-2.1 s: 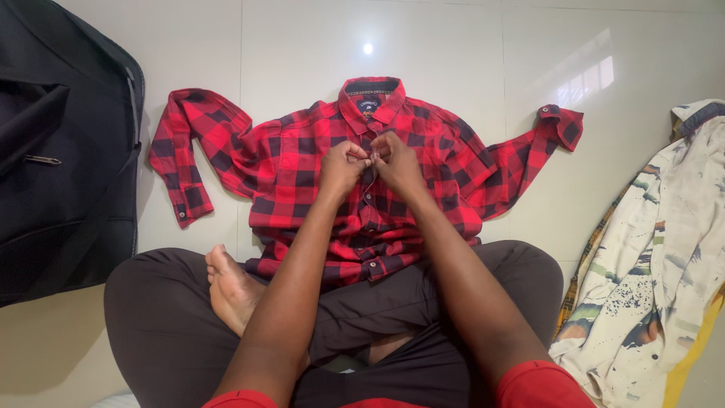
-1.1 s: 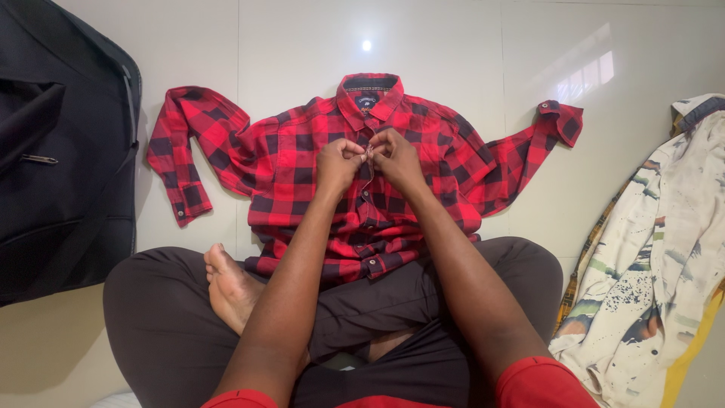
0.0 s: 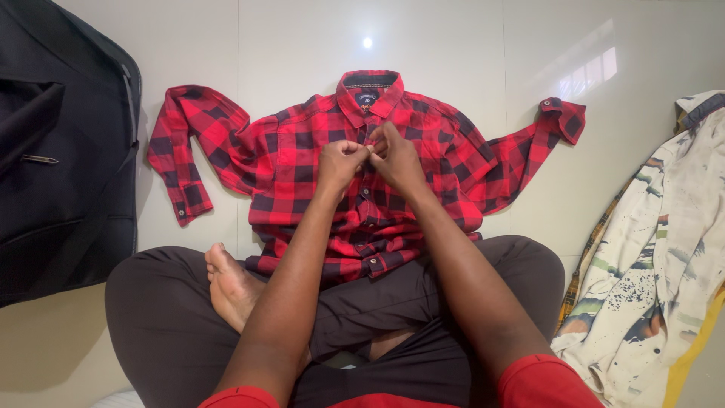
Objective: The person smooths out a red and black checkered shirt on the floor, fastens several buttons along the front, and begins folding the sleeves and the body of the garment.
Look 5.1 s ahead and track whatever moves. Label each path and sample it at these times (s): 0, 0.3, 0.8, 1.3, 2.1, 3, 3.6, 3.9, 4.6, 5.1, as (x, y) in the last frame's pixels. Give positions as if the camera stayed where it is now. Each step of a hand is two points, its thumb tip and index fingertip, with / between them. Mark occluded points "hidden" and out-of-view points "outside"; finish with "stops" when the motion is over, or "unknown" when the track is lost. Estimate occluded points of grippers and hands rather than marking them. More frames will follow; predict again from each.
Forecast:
red and black checkered shirt: (366, 188) (367, 187) (367, 187) (366, 185) (353, 167) (347, 153) (337, 132) (332, 136) (335, 131) (336, 87)
left hand: (368, 148)/(367, 151) (365, 146)/(364, 149) (363, 146)/(361, 143) (362, 146)/(360, 140) (316, 133)/(307, 107) (259, 144)/(248, 139) (241, 208)/(234, 166) (203, 183)/(190, 174) (227, 34)/outside (364, 197)/(364, 174)
right hand: (371, 153)/(376, 138) (371, 154)/(376, 142) (370, 154)/(372, 148) (368, 152)/(373, 147) (476, 176)/(489, 167) (348, 237)/(353, 207) (397, 208)/(405, 179) (401, 198)/(408, 183) (522, 112)/(519, 97) (400, 154)/(420, 132)

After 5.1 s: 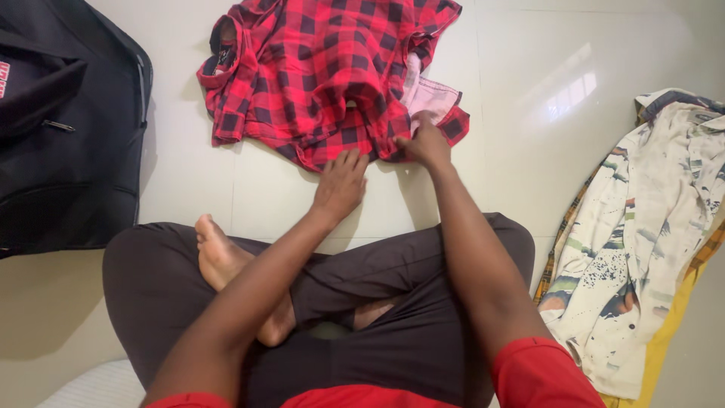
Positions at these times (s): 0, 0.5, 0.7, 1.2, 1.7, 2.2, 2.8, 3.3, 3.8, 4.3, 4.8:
red and black checkered shirt: (338, 74) (362, 88) (369, 103) (364, 107) (369, 111) (367, 121) (366, 118) stops
left hand: (363, 181)/(364, 158) (260, 176)/(258, 177) (239, 190)/(250, 188) (252, 210)/(255, 209) (268, 144)/(260, 147) (239, 168)/(215, 164) (264, 144)/(242, 112) (261, 140)/(236, 111) (261, 145)/(239, 117) (262, 150)/(239, 119) (260, 155)/(237, 123)
right hand: (399, 143)/(419, 123) (506, 142)/(504, 134) (495, 156)/(512, 151) (453, 182)/(464, 175) (466, 110)/(480, 117) (543, 117)/(549, 118) (508, 120)/(532, 94) (495, 151)/(501, 154) (505, 149)/(517, 155) (491, 163)/(490, 165) (474, 189)/(480, 159)

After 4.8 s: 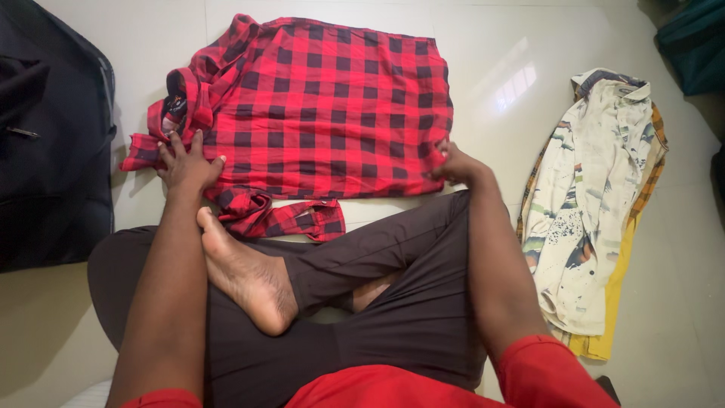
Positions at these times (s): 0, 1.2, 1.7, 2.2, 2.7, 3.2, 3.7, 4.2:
red and black checkered shirt: (323, 111) (334, 110) (323, 116) (337, 127) (327, 130) (330, 119) (335, 105) (334, 99)
left hand: (224, 159)/(197, 129) (219, 132)/(183, 114) (219, 152)/(193, 134) (205, 144)/(204, 145) (135, 38)/(130, 42) (211, 88)/(194, 50) (224, 96)/(197, 67) (247, 107)/(223, 74)
right hand: (431, 168)/(432, 142) (457, 64)/(462, 56) (369, 127)/(370, 97) (336, 173)/(340, 161) (323, 171)/(320, 155) (373, 133)/(376, 122) (422, 90)/(437, 69) (358, 109)/(366, 80)

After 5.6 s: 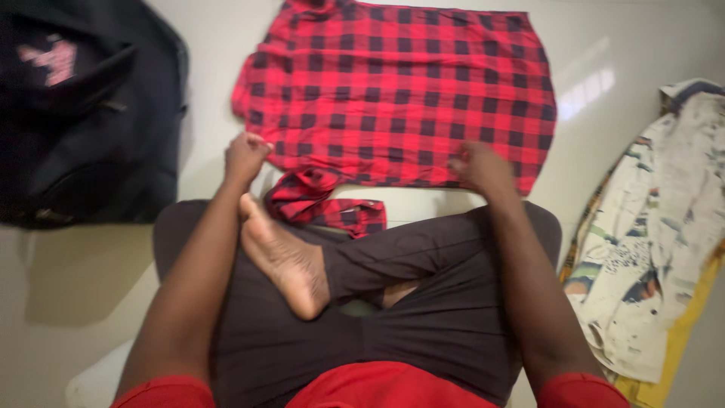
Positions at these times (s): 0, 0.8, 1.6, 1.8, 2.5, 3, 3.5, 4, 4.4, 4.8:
left hand: (270, 147)/(260, 144) (280, 163)/(271, 154) (278, 145)/(278, 141) (275, 147)/(286, 140) (273, 142)/(276, 131) (271, 131)/(269, 121) (258, 139)/(264, 119) (252, 141)/(261, 134) (272, 141)/(273, 132) (273, 141)/(277, 131)
right hand: (452, 168)/(463, 156) (421, 175)/(412, 158) (488, 167)/(486, 164) (518, 166)/(516, 161) (527, 157)/(526, 152) (525, 160)/(524, 155) (525, 162)/(522, 157) (530, 157)/(525, 150) (391, 200)/(382, 177) (356, 184)/(354, 181)

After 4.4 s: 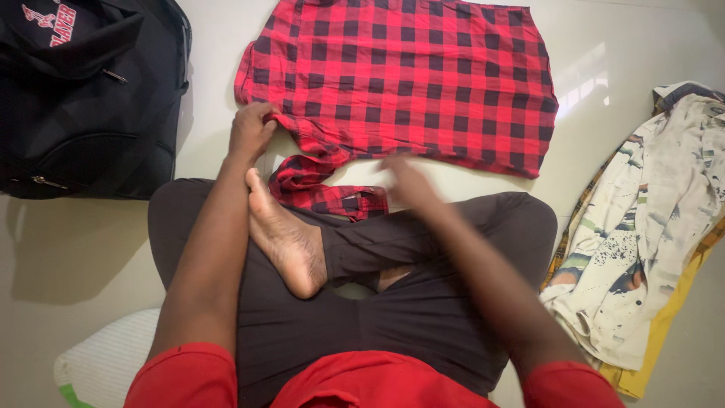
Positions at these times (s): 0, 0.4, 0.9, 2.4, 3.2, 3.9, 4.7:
left hand: (275, 122)/(276, 112) (276, 123)/(280, 112) (281, 137)/(282, 104) (267, 144)/(268, 142) (282, 95)/(280, 100) (280, 100)/(275, 107) (274, 114)/(268, 127)
right hand: (391, 186)/(383, 163) (358, 168)/(355, 166) (334, 260)/(327, 262) (521, 169)/(527, 170) (493, 119)/(496, 113) (486, 21)/(464, 23) (527, 129)/(533, 124)

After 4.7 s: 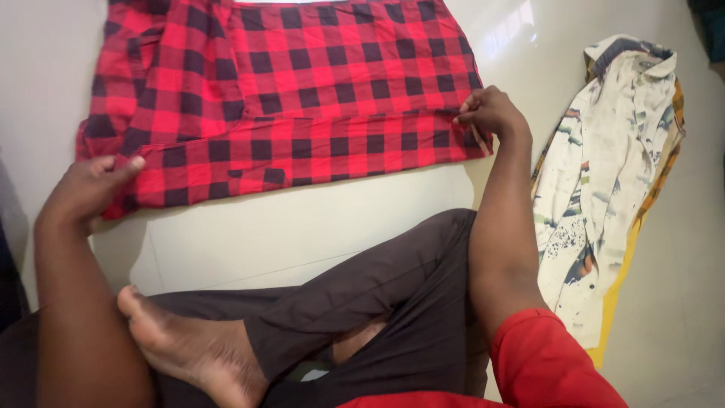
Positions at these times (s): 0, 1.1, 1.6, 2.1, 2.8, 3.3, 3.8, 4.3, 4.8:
red and black checkered shirt: (294, 93) (304, 94) (291, 92) (301, 92) (302, 131) (306, 126) (302, 122) (307, 142) (287, 113)
left hand: (132, 160)/(131, 176) (122, 170)/(104, 180) (130, 139)/(105, 134) (230, 161)/(208, 112) (201, 208)/(187, 167) outside outside (228, 226)/(221, 205) (91, 89)/(45, 73)
right hand: (462, 117)/(469, 110) (458, 127)/(469, 130) (452, 92)/(463, 86) (362, 131)/(369, 89) (406, 131)/(424, 107) (334, 146)/(348, 141) (335, 125)/(338, 124) (308, 217)/(308, 214) (406, 56)/(414, 56)

